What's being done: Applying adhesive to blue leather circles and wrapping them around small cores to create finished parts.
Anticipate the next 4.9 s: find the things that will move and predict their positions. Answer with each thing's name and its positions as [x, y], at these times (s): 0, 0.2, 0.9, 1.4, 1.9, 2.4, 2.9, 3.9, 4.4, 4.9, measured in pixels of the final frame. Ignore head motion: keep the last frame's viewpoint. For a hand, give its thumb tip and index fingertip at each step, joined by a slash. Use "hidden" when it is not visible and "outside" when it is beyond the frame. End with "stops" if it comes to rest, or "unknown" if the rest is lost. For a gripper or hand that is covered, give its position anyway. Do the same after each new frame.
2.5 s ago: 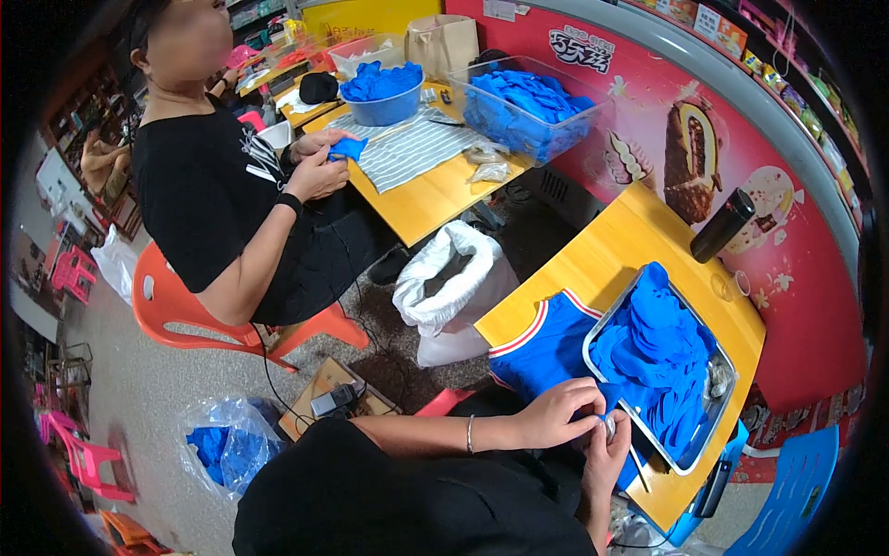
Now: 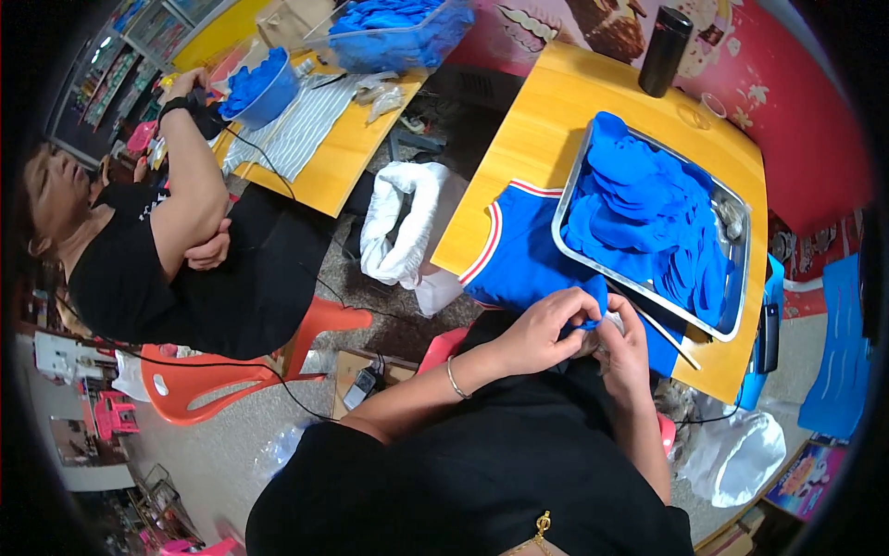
small blue fabric piece: [594, 299] [604, 300] [596, 320] [609, 311] [612, 300] [608, 303] [604, 297] [603, 294] [606, 291] [616, 293]
small plastic bag of beige filling: [607, 324] [617, 325] [617, 333] [627, 331] [611, 339] [606, 338] [608, 330] [611, 328] [615, 326] [621, 316]
left hand: [584, 329]/[594, 315] [593, 334]/[603, 314] outside [553, 532]/[567, 516] [598, 345]/[596, 311] [587, 343]/[602, 324] [588, 330]/[596, 310] [592, 316]/[596, 309] [596, 317]/[608, 307] [594, 312]/[595, 302]
right hand: [602, 312]/[605, 298] [606, 315]/[609, 302] [602, 326]/[607, 316] [612, 321]/[614, 308] [619, 312]/[618, 302] [626, 310]/[619, 303] [600, 337]/[614, 310] [611, 330]/[621, 319] [607, 326]/[623, 317] [614, 317]/[628, 308]

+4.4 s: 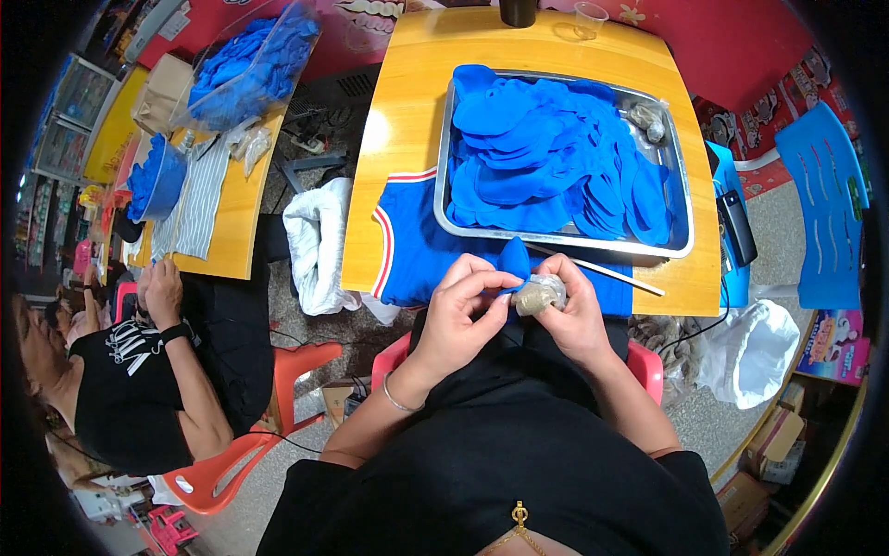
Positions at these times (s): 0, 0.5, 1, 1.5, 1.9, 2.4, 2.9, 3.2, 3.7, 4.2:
small plastic bag of beige filling: [539, 295] [544, 281] [546, 280] [543, 279] [544, 279] [543, 292] [540, 288] [547, 287] [551, 282] [556, 283]
left hand: [511, 294]/[520, 279] [512, 286]/[510, 275] [520, 288]/[516, 285] [520, 284]/[515, 281] [522, 283]/[516, 280] [529, 296]/[516, 289] [519, 286]/[509, 281] [525, 289]/[517, 285] [532, 300]/[528, 294] [520, 292]/[509, 285]
right hand: [530, 298]/[544, 282] [536, 284]/[549, 269] [535, 283]/[544, 269] [528, 280]/[547, 270] [533, 276]/[552, 269] [537, 294]/[552, 278] [528, 289]/[547, 282] [536, 290]/[552, 272] [533, 276]/[551, 269] [536, 280]/[553, 271]

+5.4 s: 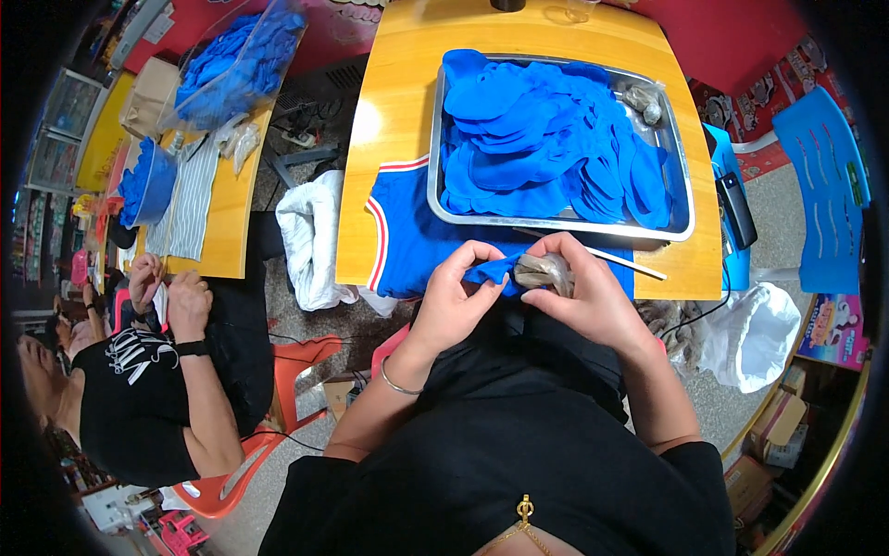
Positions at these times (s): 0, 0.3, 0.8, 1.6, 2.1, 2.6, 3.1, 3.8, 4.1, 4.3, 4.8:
small blue fabric piece: [493, 272] [496, 272] [505, 287] [521, 295] [526, 296] [529, 301] [525, 305] [532, 313] [523, 311] [529, 306] [517, 274]
small plastic bag of beige filling: [543, 272] [543, 268] [548, 270] [554, 274] [560, 276] [557, 282] [550, 291] [554, 301] [547, 296] [543, 292] [549, 273]
left hand: [511, 280]/[506, 258] [508, 273]/[502, 259] [519, 285]/[516, 269] [516, 283]/[518, 267] [513, 287]/[526, 268] [524, 290]/[524, 278] [519, 290]/[522, 279] [530, 296]/[541, 286] [529, 303]/[535, 295] [542, 295]/[548, 287] [562, 288]/[556, 254]
right hand: [536, 282]/[541, 255] [540, 273]/[549, 248] [539, 276]/[554, 257] [549, 281]/[552, 256] [554, 284]/[565, 261] [552, 288]/[561, 267] [559, 295]/[553, 278] [564, 307]/[559, 290] [540, 306]/[548, 297] [545, 300]/[549, 284] [549, 283]/[558, 257]

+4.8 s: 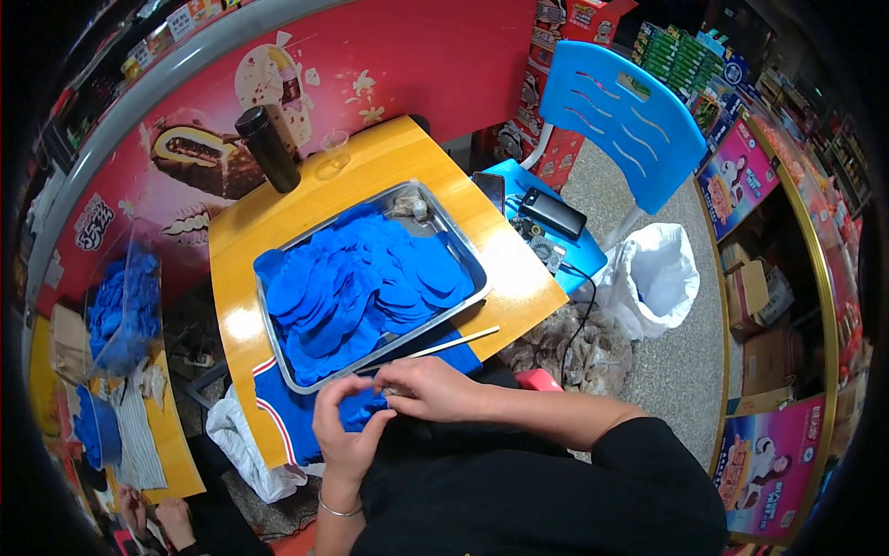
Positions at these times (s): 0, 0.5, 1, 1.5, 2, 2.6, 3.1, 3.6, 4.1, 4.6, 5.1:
small blue fabric piece: [361, 409] [346, 409] [357, 400] [360, 396] [367, 397] [363, 396] [375, 393] [341, 325] [328, 373] [335, 383] [354, 389]
small plastic bag of beige filling: [390, 393] [370, 408] [390, 395] [377, 405] [381, 400] [386, 393] [381, 378] [343, 299] [333, 346] [341, 355] [355, 368]
left hand: [395, 401]/[372, 383] [334, 394]/[347, 385] [343, 385]/[357, 374] [353, 383]/[367, 371] [359, 384]/[378, 369] [346, 377]/[366, 356] [343, 366]/[364, 342] [303, 305]/[320, 282] [296, 344]/[313, 316] [301, 354]/[321, 324] [318, 364]/[340, 334]
right hand: [395, 400]/[390, 379] [391, 413]/[368, 388] [394, 403]/[379, 378] [389, 402]/[373, 389] [384, 407]/[378, 398] [384, 399]/[372, 380] [385, 379]/[371, 355] [333, 482]/[296, 451] outside outside [393, 382]/[382, 374]

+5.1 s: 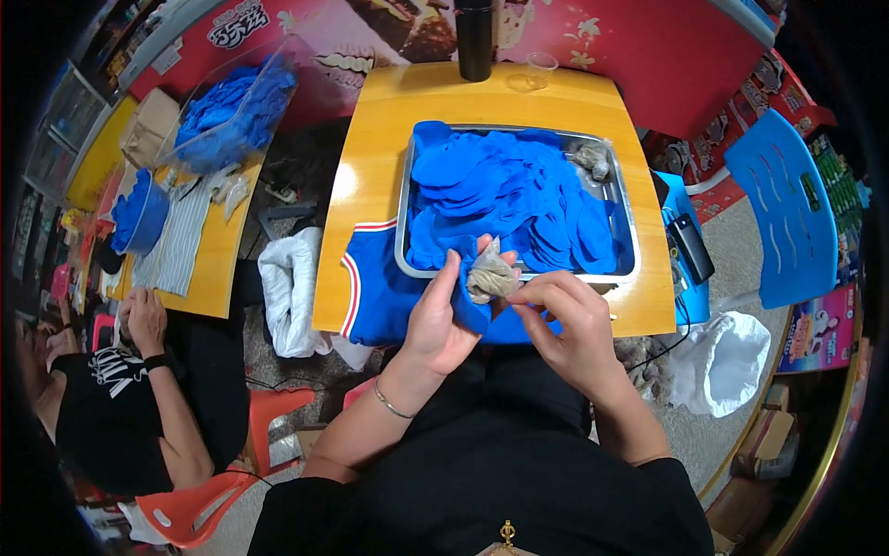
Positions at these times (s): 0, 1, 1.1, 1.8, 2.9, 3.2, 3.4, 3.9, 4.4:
small blue fabric piece: [469, 295] [475, 323] [474, 324] [467, 322] [463, 296] [473, 307] [469, 311] [466, 320] hidden
small plastic bag of beige filling: [490, 275] [492, 291] [489, 293] [484, 295] [489, 299] [504, 299] [507, 305] [493, 312] [486, 312]
left hand: [449, 250]/[486, 233] [459, 269]/[496, 262] [457, 268]/[494, 260] [463, 265]/[504, 263] [455, 282]/[484, 262] [459, 293]/[489, 272] [480, 311]/[486, 296] [474, 317]/[468, 311] [467, 324]/[472, 315]
right hand: [526, 310]/[524, 296] [488, 306]/[499, 262] [487, 308]/[497, 265] [491, 319]/[469, 276] [488, 328]/[485, 291] [495, 312]/[506, 281] [504, 309]/[502, 284] [498, 320]/[513, 312] [504, 311]/[500, 304]

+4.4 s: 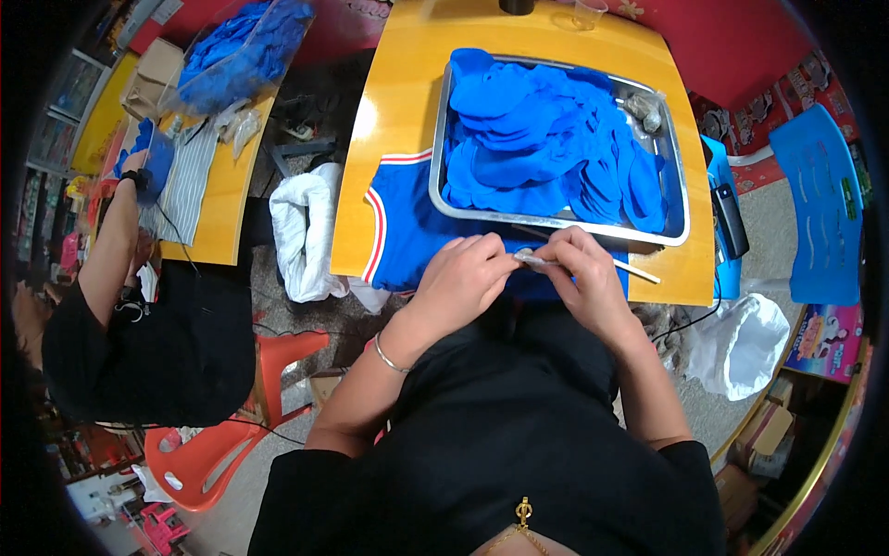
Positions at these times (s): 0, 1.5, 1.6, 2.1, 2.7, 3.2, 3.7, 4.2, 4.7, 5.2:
small plastic bag of beige filling: [532, 260] [521, 268] [523, 273] [532, 268] [543, 262] [533, 265] [523, 267] [513, 269] hidden hidden
right hand: [552, 261]/[549, 253] [544, 270]/[536, 260] [546, 269]/[537, 261] [543, 262]/[547, 258] [546, 270]/[550, 242] [536, 267]/[540, 263] [535, 266]/[527, 259] [527, 270]/[534, 265] [530, 270]/[535, 264] [524, 286]/[526, 273]

